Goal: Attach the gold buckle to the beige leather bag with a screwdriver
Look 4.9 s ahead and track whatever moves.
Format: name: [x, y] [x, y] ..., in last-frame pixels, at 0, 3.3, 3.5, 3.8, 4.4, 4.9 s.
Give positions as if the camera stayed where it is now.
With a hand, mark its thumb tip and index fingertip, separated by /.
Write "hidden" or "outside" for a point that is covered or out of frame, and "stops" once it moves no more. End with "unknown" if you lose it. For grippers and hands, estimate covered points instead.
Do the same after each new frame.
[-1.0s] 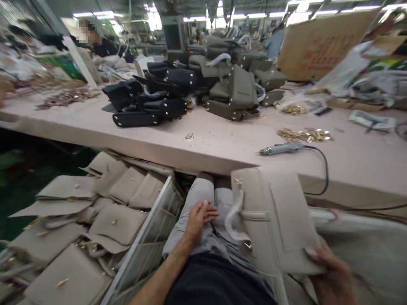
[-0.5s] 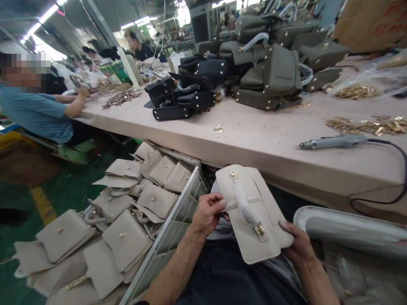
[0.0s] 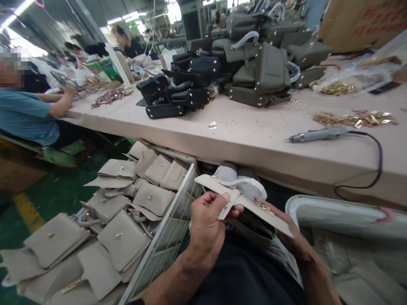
beige leather handbag: [245, 212] hidden hidden [238, 200] [229, 203] [228, 204]
gold buckle: hidden [381, 125] [323, 147] [262, 176] [235, 196] [236, 200]
right hand: [272, 233]/[257, 205] [375, 126]/[372, 125] [333, 144]/[330, 142] [266, 174]/[265, 172] [236, 192]/[236, 193] [233, 192]/[236, 195]

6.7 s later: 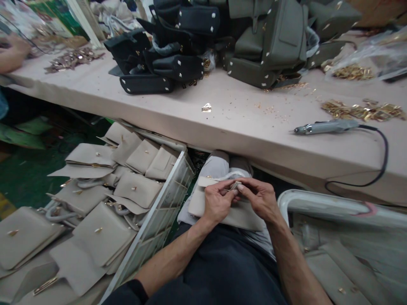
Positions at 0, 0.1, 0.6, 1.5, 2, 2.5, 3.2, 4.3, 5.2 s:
beige leather handbag: [228, 206] [228, 205] [227, 206] [227, 210] [220, 214] [222, 217] [231, 209] [246, 194] [240, 198]
gold buckle: [236, 186] [236, 186] [235, 185] [236, 189] [235, 195] [236, 198] [244, 187] [256, 164] [252, 167]
left hand: [240, 190]/[238, 180] [240, 190]/[239, 180] [241, 188]/[239, 181] [238, 193]/[238, 185] [236, 197]/[240, 192] [235, 200]/[236, 194] [247, 191]/[247, 183] [256, 167]/[254, 166] [250, 171]/[250, 167]
right hand: [240, 186]/[235, 182] [240, 186]/[235, 182] [239, 183]/[236, 183] [236, 192]/[234, 186] [237, 197]/[234, 185] [241, 195]/[237, 187] [248, 181]/[244, 178] [253, 164]/[253, 162] [258, 157]/[253, 164]

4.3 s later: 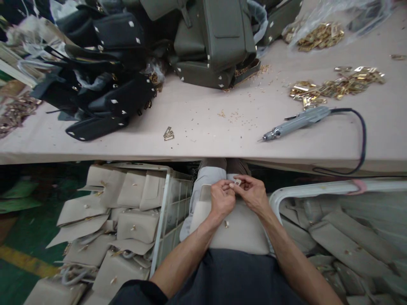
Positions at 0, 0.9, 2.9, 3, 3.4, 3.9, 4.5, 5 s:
beige leather handbag: [231, 222] [227, 226] [211, 219] [212, 217] [210, 214] [206, 213] [201, 212] [201, 206]
gold buckle backing frame: [168, 132] [168, 132] [168, 132] [167, 133] [172, 136] [170, 134] [167, 136] [176, 136]
left hand: [236, 187]/[235, 185] [231, 192]/[230, 187] [227, 190]/[226, 193] [227, 190]/[226, 193] [223, 191]/[223, 193] [226, 189]/[228, 194] [226, 192]/[227, 194] [219, 191]/[219, 189]
right hand: [232, 186]/[233, 178] [233, 181]/[232, 184] [170, 143]/[169, 141] [167, 138]/[165, 135] [169, 137]/[168, 134] [171, 136]/[170, 133] [170, 139]/[168, 136] [170, 141]/[167, 137]

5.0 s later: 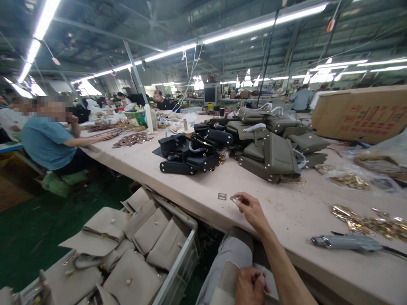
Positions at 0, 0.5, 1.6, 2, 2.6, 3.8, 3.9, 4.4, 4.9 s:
beige leather handbag: [237, 288] [233, 296] outside outside outside outside outside outside outside
gold buckle backing frame: [235, 199] [265, 280] [268, 276] [267, 274] [269, 279] [265, 275] stops
gray corded electric screwdriver: [347, 243] [347, 243] [347, 243] [347, 243] [347, 243] [347, 243] [347, 243] [350, 237] [360, 256]
left hand: [264, 276]/[261, 276] [264, 271]/[268, 287] [270, 279]/[276, 285] [271, 282]/[275, 291] [269, 282]/[274, 281] [269, 276]/[268, 281] stops
right hand: [237, 201]/[233, 197] [268, 294]/[266, 280] [270, 269]/[268, 268] [268, 269]/[267, 268] [273, 276]/[266, 268] [301, 245]/[302, 244] [308, 239]/[309, 239] [335, 228]/[358, 238] [355, 239]/[361, 245]

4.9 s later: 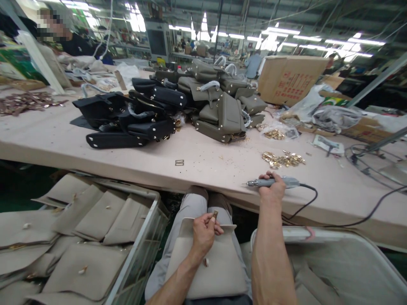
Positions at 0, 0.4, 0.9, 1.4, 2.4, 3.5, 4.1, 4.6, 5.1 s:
gray corded electric screwdriver: [273, 182] [270, 182] [268, 181] [268, 182] [269, 183] [243, 201] hidden hidden hidden
right hand: [272, 172]/[274, 175] [268, 173]/[272, 179] [264, 173]/[269, 177] [266, 174]/[269, 176] [266, 174]/[269, 178] [230, 193]/[231, 198] unknown

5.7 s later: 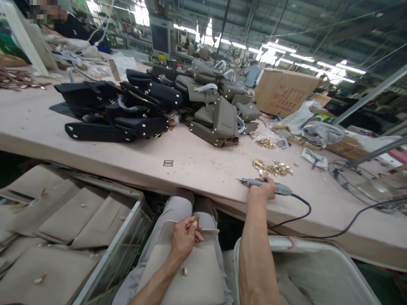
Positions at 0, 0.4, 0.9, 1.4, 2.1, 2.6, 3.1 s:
gray corded electric screwdriver: [266, 186] [265, 185] [266, 186] [267, 186] [236, 214] [231, 218] [225, 227]
right hand: [266, 179]/[271, 185] [264, 178]/[269, 184] [266, 178]/[269, 184] [267, 177]/[270, 185] [229, 205]/[234, 206] [222, 207]/[226, 208] [208, 218]/[213, 221]

